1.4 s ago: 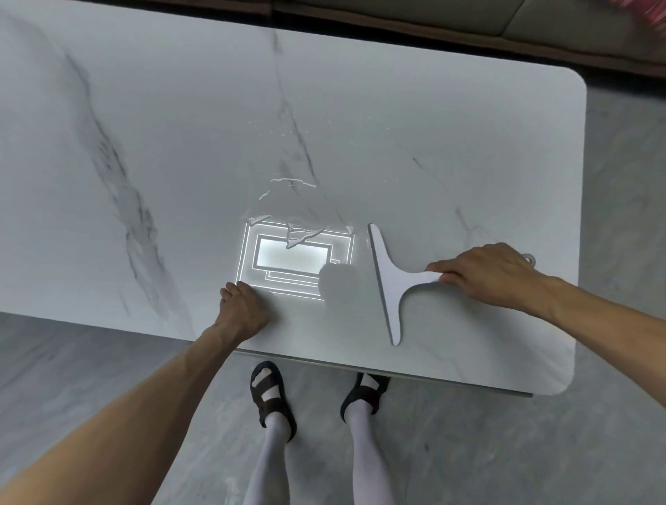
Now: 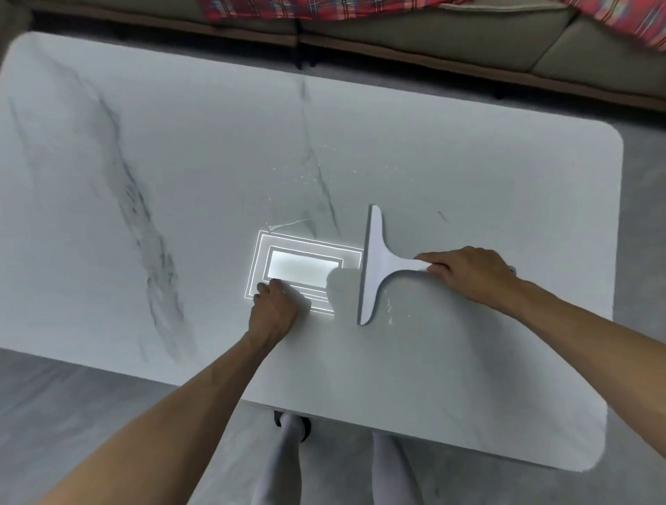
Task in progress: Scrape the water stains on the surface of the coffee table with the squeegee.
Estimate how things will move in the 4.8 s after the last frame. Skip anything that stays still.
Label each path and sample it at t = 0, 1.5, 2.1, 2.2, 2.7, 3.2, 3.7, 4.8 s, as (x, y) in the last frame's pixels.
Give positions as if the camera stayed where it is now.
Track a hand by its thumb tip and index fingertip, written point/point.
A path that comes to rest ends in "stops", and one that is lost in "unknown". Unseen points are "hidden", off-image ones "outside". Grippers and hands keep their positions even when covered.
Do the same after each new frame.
white plastic squeegee: (387, 263) (391, 188) (303, 55) (269, 58) (342, 106) (404, 104) (259, 97) (456, 96)
left hand: (292, 317)/(286, 301) (291, 246)/(254, 212) (286, 222)/(225, 185) (286, 221)/(226, 186) (286, 222)/(226, 184) (276, 235)/(217, 194) (273, 235)/(218, 201) (337, 221)/(322, 193)
right hand: (433, 261)/(415, 260) (439, 189)/(426, 191) (309, 64)/(299, 59) (280, 62)/(271, 64) (380, 122)/(371, 113) (424, 118)/(418, 133) (279, 115)/(275, 114) (468, 115)/(454, 125)

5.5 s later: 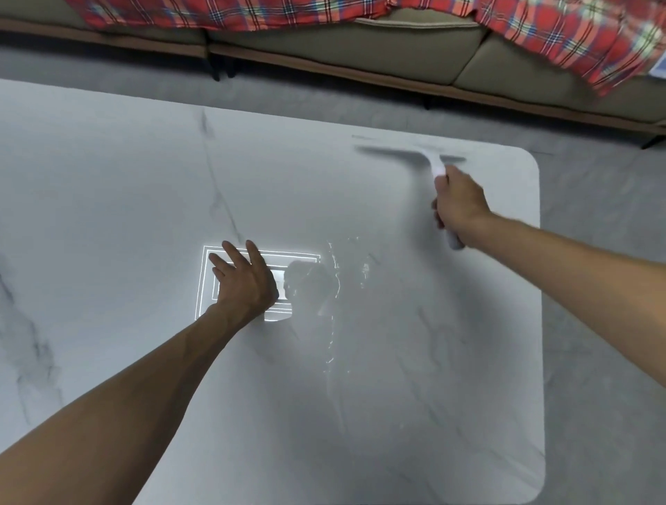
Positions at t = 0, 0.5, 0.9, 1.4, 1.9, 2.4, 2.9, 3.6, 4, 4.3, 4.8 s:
white plastic squeegee: (433, 157) (401, 247) (391, 181) (397, 299) (312, 233) (371, 352) (270, 291) (393, 378) (401, 407) outside (421, 452)
left hand: (255, 281)/(246, 276) (255, 272)/(240, 241) (250, 338)/(235, 316) (253, 344)/(245, 349) (200, 404)/(201, 379) (227, 426)/(220, 395) (153, 482)/(154, 453) (252, 472)/(249, 450) (269, 463)/(265, 440) (249, 481)/(235, 448) (316, 476)/(313, 440)
right hand: (442, 161)/(431, 182) (416, 275)/(405, 265) (397, 206)/(385, 204) (429, 316)/(414, 293) (325, 256)/(318, 240) (418, 376)/(403, 350) (277, 313)/(273, 295) (449, 382)/(425, 366) (443, 418)/(423, 397) outside/(322, 497) (468, 442)/(448, 427)

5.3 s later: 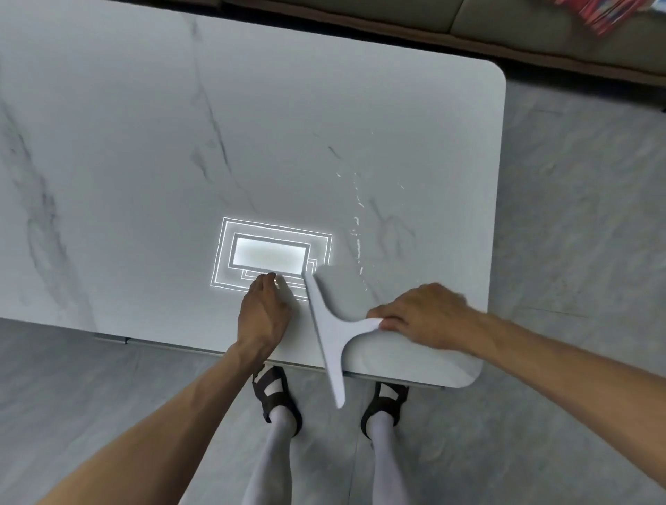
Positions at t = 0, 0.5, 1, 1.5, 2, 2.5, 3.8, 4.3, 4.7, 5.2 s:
white plastic squeegee: (341, 331) (415, 311) (327, 336) (367, 251) (372, 234) (323, 214) (444, 149) (481, 77) (484, 154) (496, 97)
left hand: (278, 293)/(276, 282) (316, 300)/(314, 284) (264, 280)/(258, 267) (278, 252)/(272, 240) (275, 225)/(265, 210) (264, 220)/(256, 213) (348, 206)/(313, 147) (366, 226)/(340, 164) stops
right hand: (380, 319)/(366, 314) (459, 299)/(443, 294) (359, 319)/(347, 319) (413, 238)/(399, 236) (416, 221)/(398, 218) (365, 197)/(352, 196) (476, 168)/(464, 167) (491, 99)/(477, 107) (502, 158)/(485, 159) (503, 111)/(490, 111)

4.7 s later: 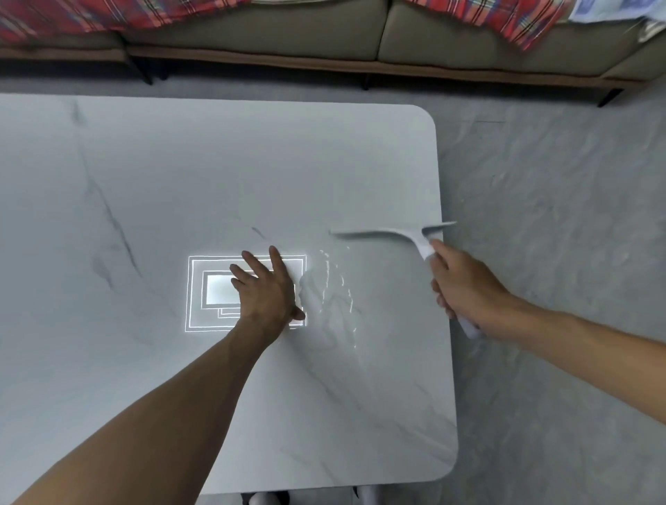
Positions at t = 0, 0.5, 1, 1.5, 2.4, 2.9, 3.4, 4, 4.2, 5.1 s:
white plastic squeegee: (415, 234) (421, 160) (437, 231) (428, 190) (400, 221) (365, 304) (401, 260) (265, 365) (311, 378) (130, 455)
left hand: (307, 312)/(269, 246) (306, 313)/(270, 247) (306, 312)/(270, 246) (305, 314)/(271, 248) (280, 376)/(245, 311) (277, 380)/(245, 313) (224, 403)/(208, 363) (138, 432)/(149, 395) (147, 419)/(155, 390) (88, 466)/(90, 432)
right hand: (434, 240)/(418, 237) (431, 176)/(419, 173) (444, 230)/(427, 239) (439, 215)/(427, 198) (406, 242)/(383, 246) (402, 340)/(388, 312) (404, 268)/(391, 273) (311, 392)/(294, 366) (357, 393)/(340, 371) (169, 436)/(158, 422)

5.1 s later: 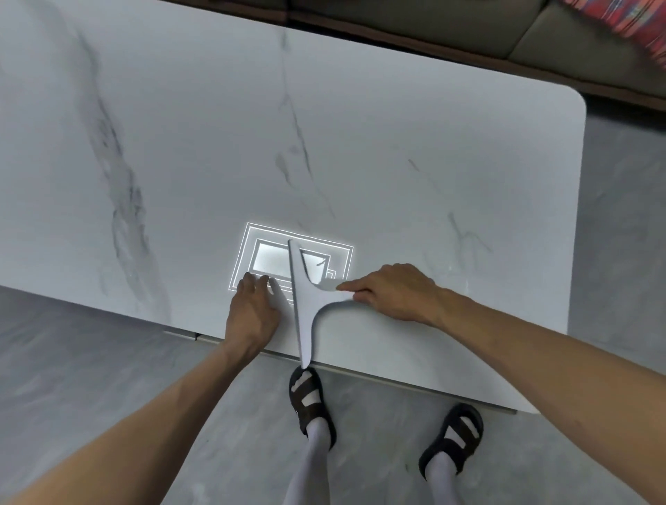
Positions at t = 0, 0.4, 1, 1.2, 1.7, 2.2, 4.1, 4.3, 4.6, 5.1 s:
white plastic squeegee: (314, 298) (473, 270) (567, 204) (559, 196) (556, 247) (461, 342) (629, 212) (621, 241) (607, 263) (539, 394)
left hand: (267, 305)/(266, 284) (410, 311)/(392, 280) (424, 299)/(421, 309) (419, 301)/(416, 313) (441, 305)/(431, 306) (402, 307)/(392, 289) unknown
right hand: (352, 289)/(335, 282) (520, 273)/(496, 261) (610, 223)/(584, 214) (580, 215)/(556, 209) (584, 275)/(558, 261) (501, 337)/(474, 324) (638, 236)/(618, 245) (637, 272)/(628, 287) (650, 293)/(628, 294) (577, 376)/(547, 370)

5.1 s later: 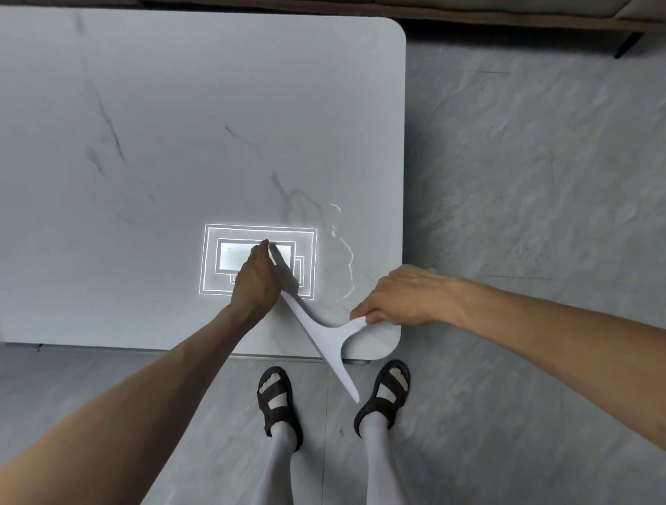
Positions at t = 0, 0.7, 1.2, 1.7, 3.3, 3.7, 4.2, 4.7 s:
white plastic squeegee: (334, 339) (350, 293) (315, 269) (354, 210) (278, 123) (337, 182) (456, 198) (306, 311)
left hand: (268, 273)/(267, 242) (255, 259)/(254, 250) (254, 262)/(251, 239) (329, 278)/(296, 228) (218, 245)/(227, 272) (240, 264)/(220, 241) (295, 276)/(288, 267) (252, 300)/(256, 268)
right hand: (367, 314)/(350, 315) (378, 267)/(360, 265) (351, 240)/(334, 240) (396, 195)/(380, 192) (298, 153)/(284, 149) (375, 193)/(360, 194) (498, 203)/(476, 202) (341, 293)/(326, 288)

